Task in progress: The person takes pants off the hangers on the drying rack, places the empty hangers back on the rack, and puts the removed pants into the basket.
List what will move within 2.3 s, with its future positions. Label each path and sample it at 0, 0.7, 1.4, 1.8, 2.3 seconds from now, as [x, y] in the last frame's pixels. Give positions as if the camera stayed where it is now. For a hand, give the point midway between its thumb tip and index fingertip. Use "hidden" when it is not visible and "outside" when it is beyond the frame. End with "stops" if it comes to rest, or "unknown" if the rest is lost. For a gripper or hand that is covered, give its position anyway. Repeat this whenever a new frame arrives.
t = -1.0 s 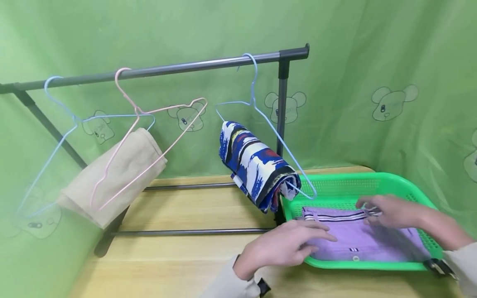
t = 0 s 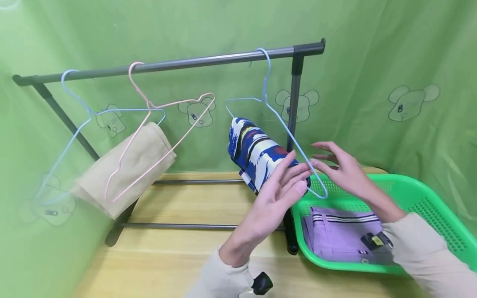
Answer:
light blue wire hanger: [268, 122] [264, 121] [260, 118] [251, 113] [238, 104]
blue, white and red patterned pants: [261, 156] [259, 155] [266, 158] [257, 154] [248, 147]
left hand: [309, 166] [299, 164] [258, 157] [238, 147] [219, 140]
right hand: [322, 155] [302, 150] stops

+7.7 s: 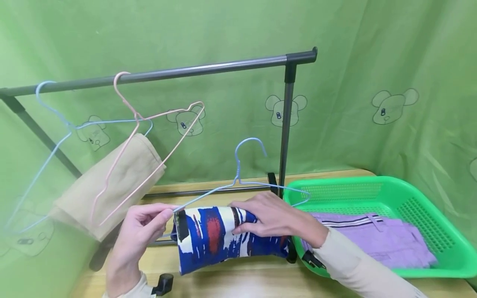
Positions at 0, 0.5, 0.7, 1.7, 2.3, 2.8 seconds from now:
light blue wire hanger: [239, 195] [230, 187] [227, 185] [224, 180] [198, 187] [190, 166]
blue, white and red patterned pants: [232, 236] [228, 231] [228, 229] [236, 218] [270, 196] [300, 204]
left hand: [187, 210] [186, 205] [186, 202] [187, 207] [165, 207] [157, 201]
right hand: [241, 220] [243, 217] [244, 215] [266, 205] [302, 189] [323, 194]

